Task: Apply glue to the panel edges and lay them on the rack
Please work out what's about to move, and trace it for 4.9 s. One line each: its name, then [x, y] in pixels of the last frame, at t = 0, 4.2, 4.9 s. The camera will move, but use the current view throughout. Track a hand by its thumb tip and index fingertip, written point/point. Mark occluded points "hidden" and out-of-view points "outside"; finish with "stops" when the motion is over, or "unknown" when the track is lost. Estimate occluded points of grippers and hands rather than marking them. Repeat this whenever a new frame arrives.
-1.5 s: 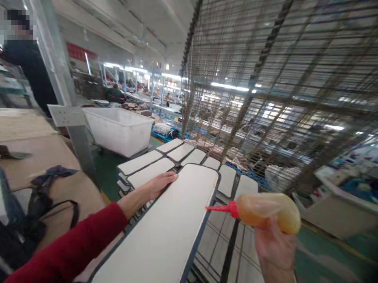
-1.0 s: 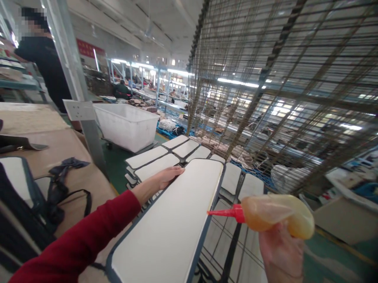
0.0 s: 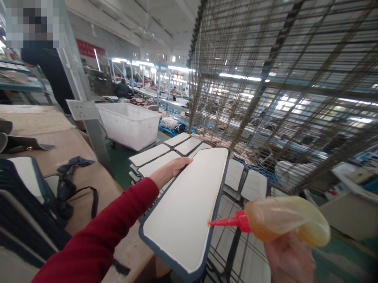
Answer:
glue squeeze bottle with red nozzle: [282, 220] [242, 205] [254, 204]
white panel with dark blue edging: [189, 208] [224, 181] [243, 179]
left hand: [193, 163]/[197, 163] [204, 176]/[213, 172] [218, 172]/[216, 159]
right hand: [289, 223]/[289, 204] [250, 207]/[243, 200] [268, 206]/[256, 198]

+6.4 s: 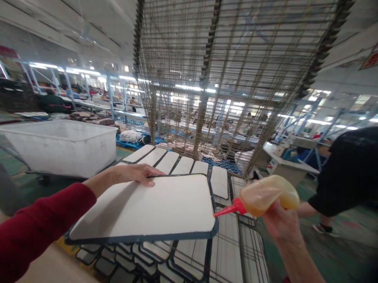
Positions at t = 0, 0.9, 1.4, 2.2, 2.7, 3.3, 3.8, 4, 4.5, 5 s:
glue squeeze bottle with red nozzle: [267, 196] [276, 202] [279, 210] [268, 205] [262, 201] [252, 199] [248, 199] [248, 199] [247, 202] [242, 204]
white panel with dark blue edging: [151, 208] [151, 208] [156, 210] [162, 210] [165, 208] [168, 206] [172, 203] [173, 202] [177, 199] [178, 192]
left hand: [156, 187]/[168, 182] [153, 187]/[168, 181] [155, 190]/[170, 182] [158, 192]/[170, 183] [159, 191]/[171, 183] [163, 189]/[172, 180] [166, 185]/[173, 178] [167, 184]/[174, 177] [171, 179]/[175, 174] [172, 175]/[176, 171]
right hand: [273, 197]/[268, 183] [281, 204]/[276, 190] [282, 211]/[287, 206] [269, 205]/[281, 201] [262, 200]/[275, 199] [252, 198]/[263, 196] [249, 199]/[259, 195] [248, 200]/[257, 196] [246, 202]/[254, 199] [242, 204]/[248, 202]

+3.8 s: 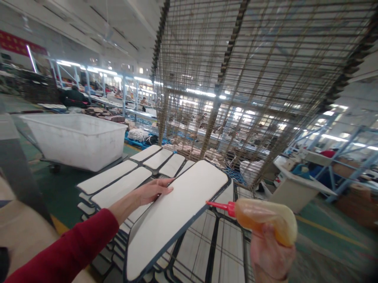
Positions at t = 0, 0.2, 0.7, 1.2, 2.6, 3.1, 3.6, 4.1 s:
glue squeeze bottle with red nozzle: [264, 219] [265, 219] [264, 223] [260, 225] [246, 188] [231, 215] [233, 198] [251, 204]
white panel with dark blue edging: [179, 211] [181, 210] [185, 207] [186, 200] [184, 206] [186, 206] [184, 209] [188, 212]
left hand: [175, 191]/[182, 183] [176, 190]/[183, 182] [181, 186]/[184, 180] [182, 182]/[185, 177] [183, 188]/[185, 182] [182, 193]/[190, 182] [182, 195]/[191, 182] [184, 196]/[194, 185]
right hand: [266, 220]/[277, 216] [265, 220]/[275, 217] [265, 223]/[272, 220] [260, 225]/[266, 224] [249, 189]/[257, 185] [231, 219]/[244, 210] [231, 198]/[244, 196] [249, 205]/[266, 204]

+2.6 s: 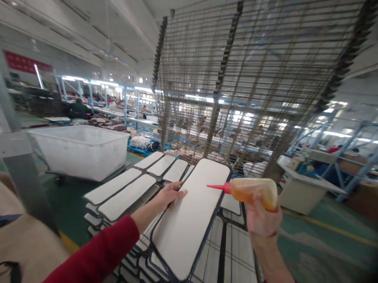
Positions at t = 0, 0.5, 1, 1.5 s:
glue squeeze bottle with red nozzle: [253, 191] [239, 219] [240, 202] [259, 206]
left hand: [191, 193]/[192, 187] [190, 199]/[197, 188] [190, 201]/[197, 188] [192, 202]/[201, 190]
right hand: [255, 191]/[263, 187] [240, 223]/[252, 214] [238, 202]/[251, 199] [257, 208]/[274, 206]

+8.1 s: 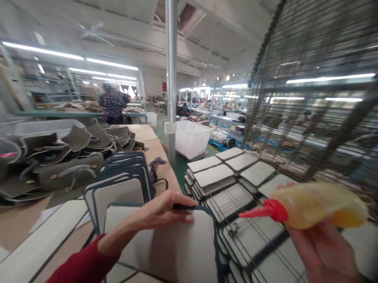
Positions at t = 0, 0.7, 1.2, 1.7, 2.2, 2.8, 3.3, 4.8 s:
glue squeeze bottle with red nozzle: hidden outside [366, 247] [372, 250] outside [374, 259] [360, 254] [369, 263]
white panel with dark blue edging: [162, 245] [210, 254] [198, 254] [187, 241] [189, 241] [187, 237] [188, 230] [185, 228]
left hand: [195, 220]/[202, 216] outside [248, 279]/outside [233, 247]/[247, 247] [237, 227]/[245, 230] [234, 217]/[240, 222] [229, 209]/[235, 213] [217, 185]/[219, 185]

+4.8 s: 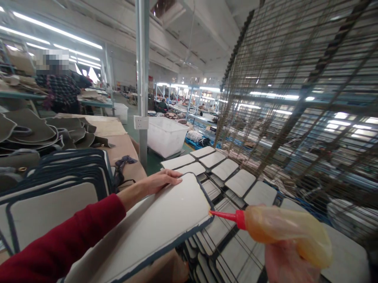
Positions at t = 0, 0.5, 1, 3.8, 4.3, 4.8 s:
glue squeeze bottle with red nozzle: [286, 231] [284, 226] [264, 224] [263, 207] [262, 209] [258, 212]
white panel with dark blue edging: [148, 232] [157, 228] [163, 226] [157, 237] [151, 245] [152, 249]
left hand: [184, 183]/[187, 183] [184, 181]/[185, 181] [183, 180]/[183, 179] [179, 178]/[174, 178] [178, 180]/[173, 180] [175, 180]/[170, 182]
right hand: [287, 232]/[291, 216] [285, 225]/[296, 218] [274, 224]/[268, 208] [263, 206]/[265, 202] [262, 209]/[265, 204] [259, 212]/[263, 207]

